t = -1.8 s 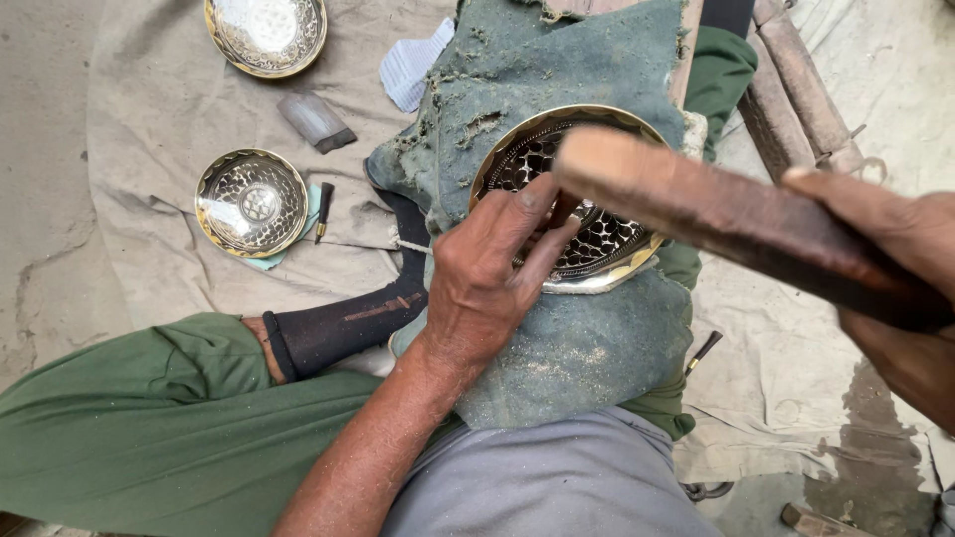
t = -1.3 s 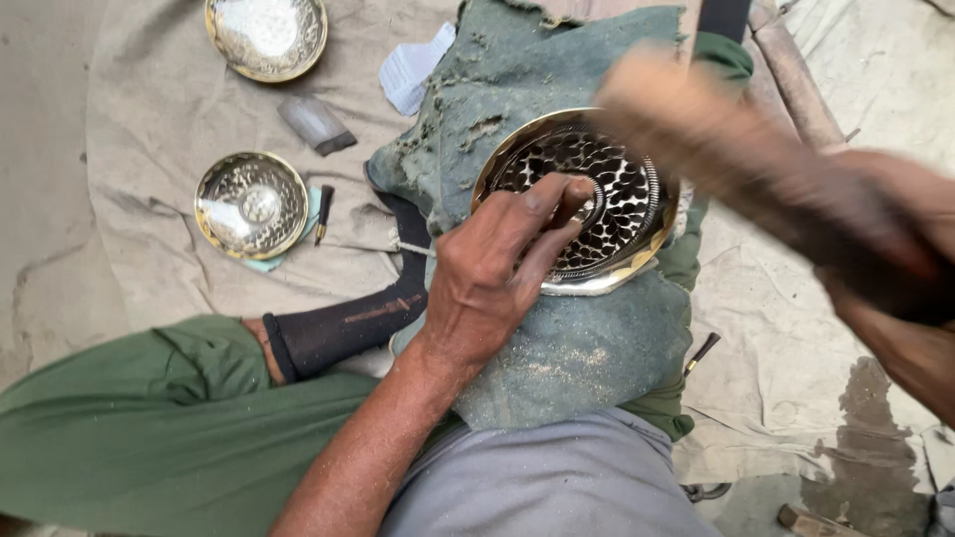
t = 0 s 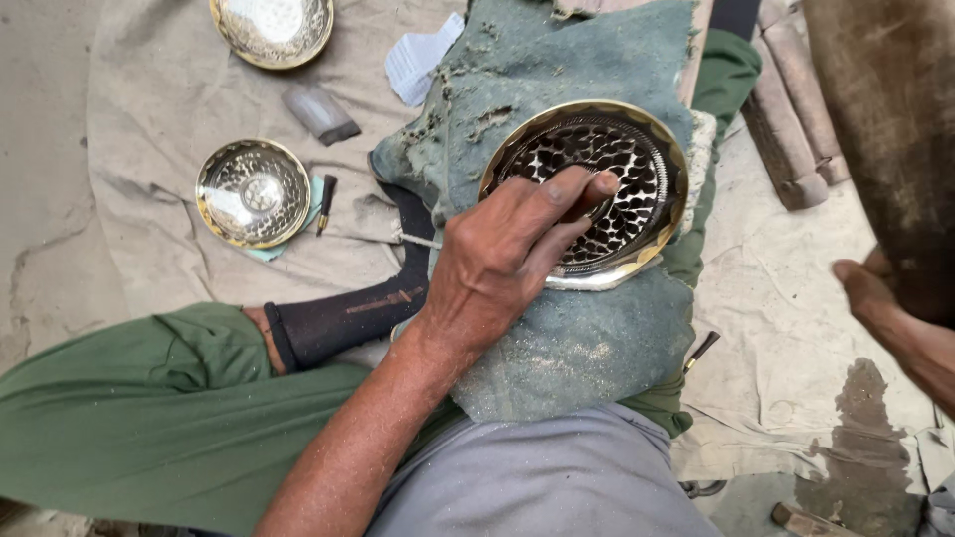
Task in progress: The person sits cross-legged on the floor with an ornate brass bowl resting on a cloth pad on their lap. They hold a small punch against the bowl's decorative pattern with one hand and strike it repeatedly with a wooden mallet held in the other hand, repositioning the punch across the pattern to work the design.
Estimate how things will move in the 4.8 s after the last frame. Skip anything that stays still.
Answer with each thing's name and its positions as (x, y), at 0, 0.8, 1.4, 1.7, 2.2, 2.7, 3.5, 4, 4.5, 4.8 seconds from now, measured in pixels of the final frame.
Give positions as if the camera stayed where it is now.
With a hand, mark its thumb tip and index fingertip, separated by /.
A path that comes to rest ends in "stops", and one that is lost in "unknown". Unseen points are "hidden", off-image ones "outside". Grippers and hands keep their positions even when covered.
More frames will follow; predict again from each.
wooden mallet stick: (895, 149) (937, 278) (919, 343) (938, 331) (757, 286) (697, 304) (767, 230) (738, 235) (737, 234) (785, 222)
small punch: (591, 197) (599, 196) (604, 196) (605, 200) (549, 204) (518, 223) (600, 213) stops
left hand: (581, 225)/(583, 164) (583, 228)/(592, 173) (579, 229)/(595, 170) (584, 227)/(602, 168) (562, 245)/(556, 168) (539, 257)/(527, 202) (591, 234)/(604, 187) (586, 233)/(594, 183) stops
right hand: (851, 258)/(847, 214) (829, 282)/(855, 228) (874, 275)/(890, 283) (843, 277)/(893, 258) (704, 314)/(730, 277) (665, 314)/(671, 286) (814, 289)/(815, 264) (827, 290)/(806, 241) (807, 289)/(803, 247) (815, 285)/(823, 268)

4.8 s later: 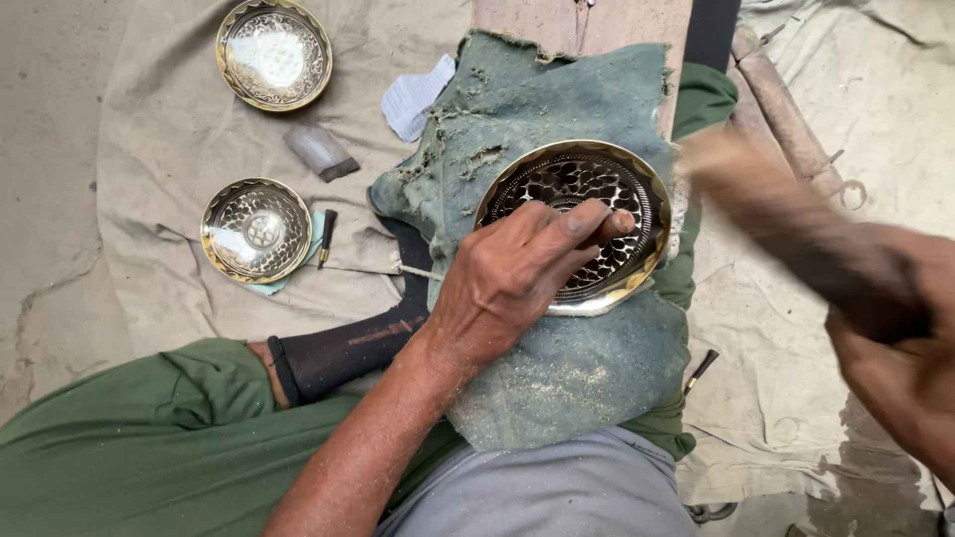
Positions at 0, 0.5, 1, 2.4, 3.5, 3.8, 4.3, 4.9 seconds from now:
wooden mallet stick: (803, 233) (812, 238) (908, 295) (907, 296) (924, 291) (925, 318) (882, 336) (708, 424)
small punch: (606, 230) (607, 231) (609, 229) (607, 226) (621, 226) (629, 233) (595, 262) (578, 319)
left hand: (587, 253)/(605, 198) (587, 255)/(606, 203) (587, 254)/(606, 200) (584, 251)/(600, 195) (600, 256)/(619, 201) (606, 257)/(631, 208) (585, 280)/(597, 236) (527, 355)/(559, 306)
right hand: (838, 299)/(846, 281) (842, 295)/(845, 268) (844, 300)/(851, 275) (833, 299)/(844, 264) (844, 316)/(862, 285) (850, 314)/(883, 278) (766, 347)/(818, 300) (648, 287)/(681, 241)

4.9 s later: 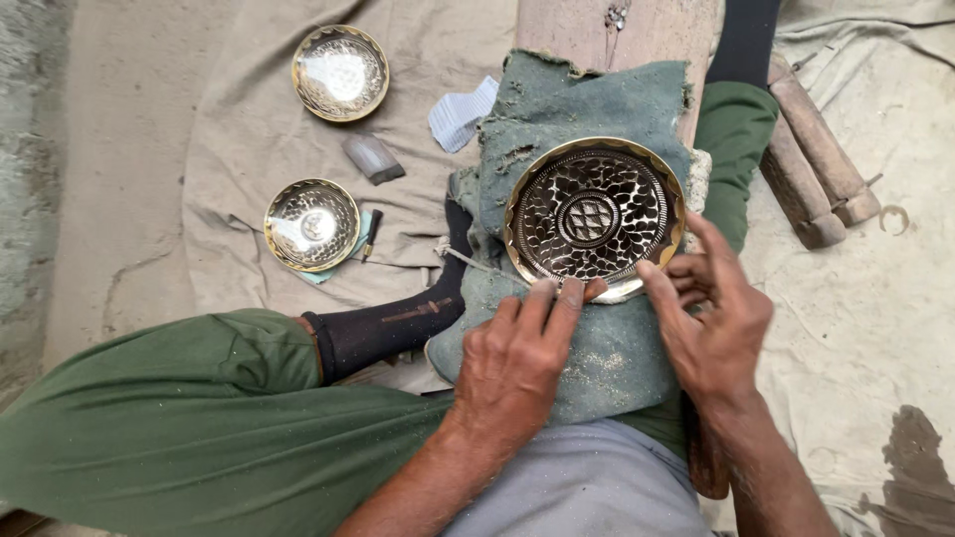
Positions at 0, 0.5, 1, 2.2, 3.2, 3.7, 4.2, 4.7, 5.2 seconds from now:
wooden mallet stick: (701, 418) (701, 418) (715, 330) (746, 245) (847, 266) (870, 202) (785, 273) (854, 241) (850, 239)
small punch: (588, 289) (593, 277) (555, 222) (473, 214) (626, 220) (633, 222) (639, 231) stops
left hand: (540, 322)/(570, 276) (543, 312)/(574, 257) (569, 256)/(561, 205) (494, 216)/(481, 186) (617, 252)/(624, 198) (618, 257)/(628, 203) (619, 262)/(634, 209) stops
right hand: (657, 270)/(689, 226) (693, 209)/(689, 170) (704, 374)/(738, 312) (730, 275)/(724, 273) (772, 345)/(791, 313) (838, 328)/(841, 297) (838, 321)/(848, 294) (841, 324)/(848, 304) (871, 306)/(852, 297)

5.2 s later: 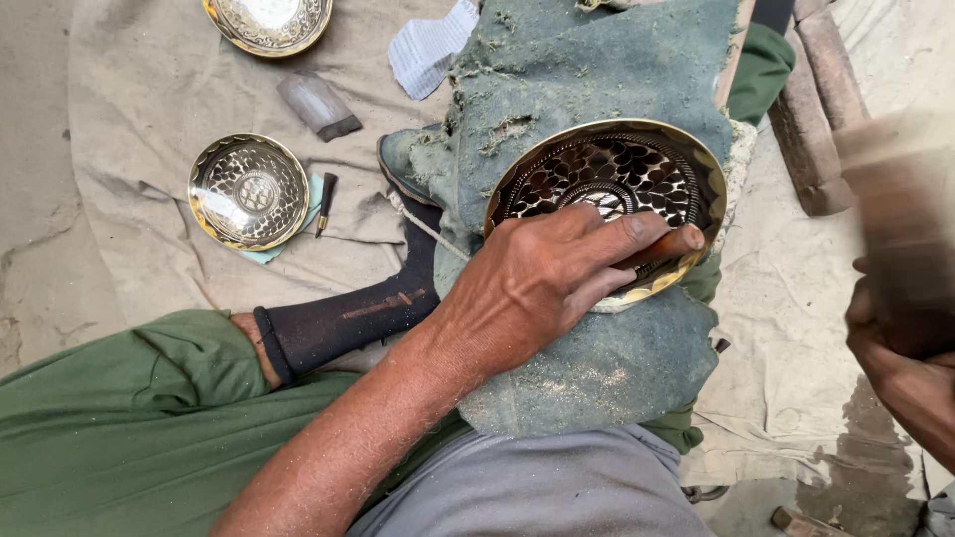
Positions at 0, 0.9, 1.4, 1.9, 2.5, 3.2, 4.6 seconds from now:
wooden mallet stick: (907, 239) (826, 277) (919, 289) (814, 301) (838, 299) (799, 288) (809, 268)
small punch: (667, 248) (665, 254) (672, 264) (674, 274) (672, 270) (662, 261) (660, 255)
left hand: (627, 286)/(664, 222) (627, 282)/(675, 231) (632, 286)/(685, 240) (632, 300)/(690, 249) (626, 299)/(681, 247) (621, 291)/(666, 233) (620, 283)/(664, 232)
right hand: (904, 311)/(878, 293) (920, 325)/(898, 303) (911, 323)/(884, 318) (822, 344)/(842, 320) (817, 352)/(835, 335) (820, 338)/(848, 318) (835, 324)/(844, 314)

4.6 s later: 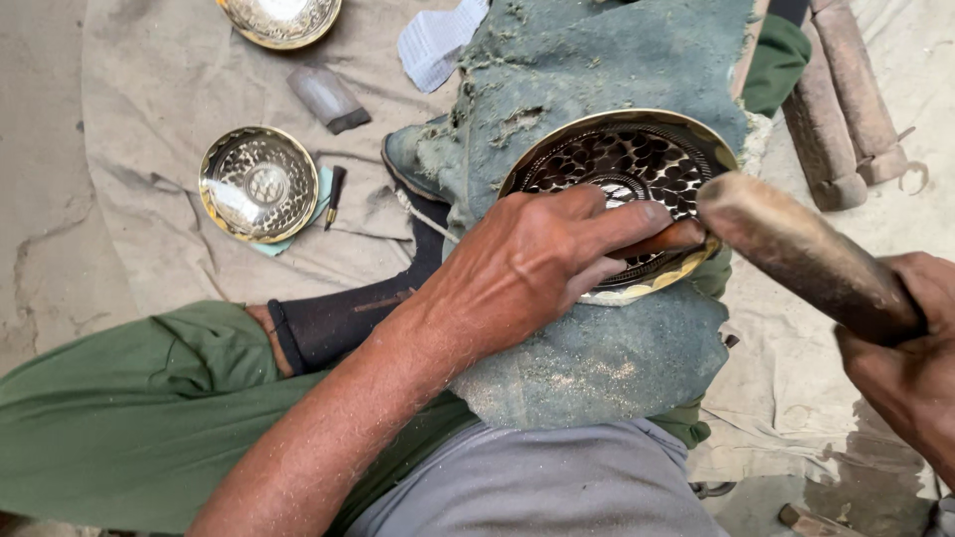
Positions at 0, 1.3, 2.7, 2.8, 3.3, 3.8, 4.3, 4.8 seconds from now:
wooden mallet stick: (813, 257) (845, 255) (893, 171) outside outside (899, 409) outside outside
small punch: (666, 240) (662, 239) (626, 222) (622, 220) (625, 222) (474, 304) (531, 313) (603, 221)
left hand: (625, 268)/(670, 217) (620, 272)/(662, 213) (608, 258)/(623, 195) (605, 258)/(617, 195) (611, 259)/(621, 196) (521, 317)/(491, 272) (561, 348)/(542, 292) (608, 256)/(592, 190)
right hand: (838, 312)/(847, 302) (849, 310)/(857, 295) (867, 281)/(880, 264) (879, 267)/(896, 250) (915, 241)/(945, 240) (767, 357)/(820, 360) (710, 328)/(743, 319) (808, 287)/(865, 253)

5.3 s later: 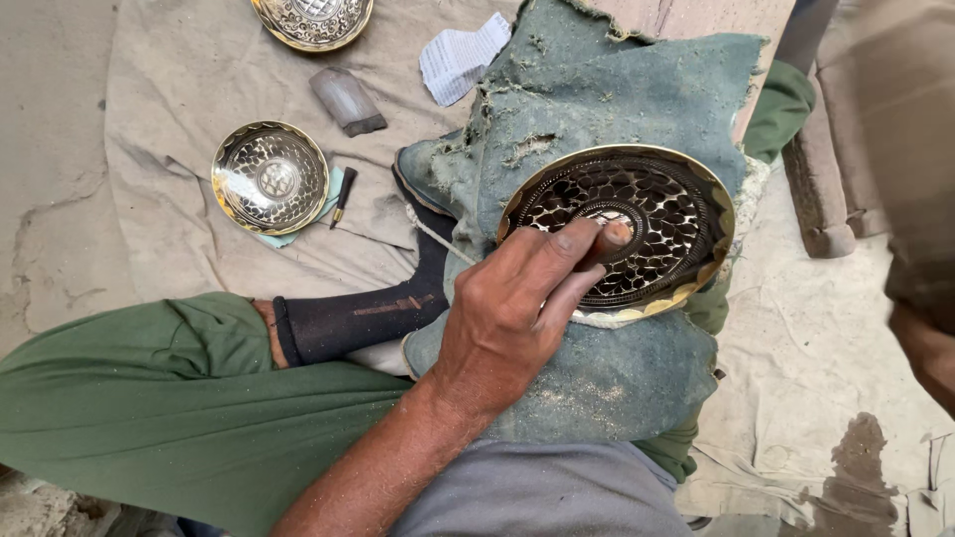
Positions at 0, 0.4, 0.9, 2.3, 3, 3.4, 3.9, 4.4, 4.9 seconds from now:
wooden mallet stick: (910, 164) (782, 233) (793, 305) (900, 240) (772, 253) outside outside outside (845, 274)
small punch: (603, 246) (599, 245) (536, 258) (653, 264) (653, 259) (651, 256) (656, 262) stops
left hand: (598, 278)/(595, 222) (594, 279)/(588, 229) (564, 282)/(552, 226) (626, 294)/(652, 240) (626, 295)/(644, 245) (627, 293)/(652, 232) (627, 292)/(659, 236) stops
right hand: (869, 283)/(885, 248) (872, 284)/(885, 248) (744, 330)/(757, 304) (894, 352)/(907, 313) (860, 345)/(865, 285) (882, 337)/(892, 328) (924, 344)/(954, 305) (916, 350)/(954, 318) (930, 335)/(931, 323)

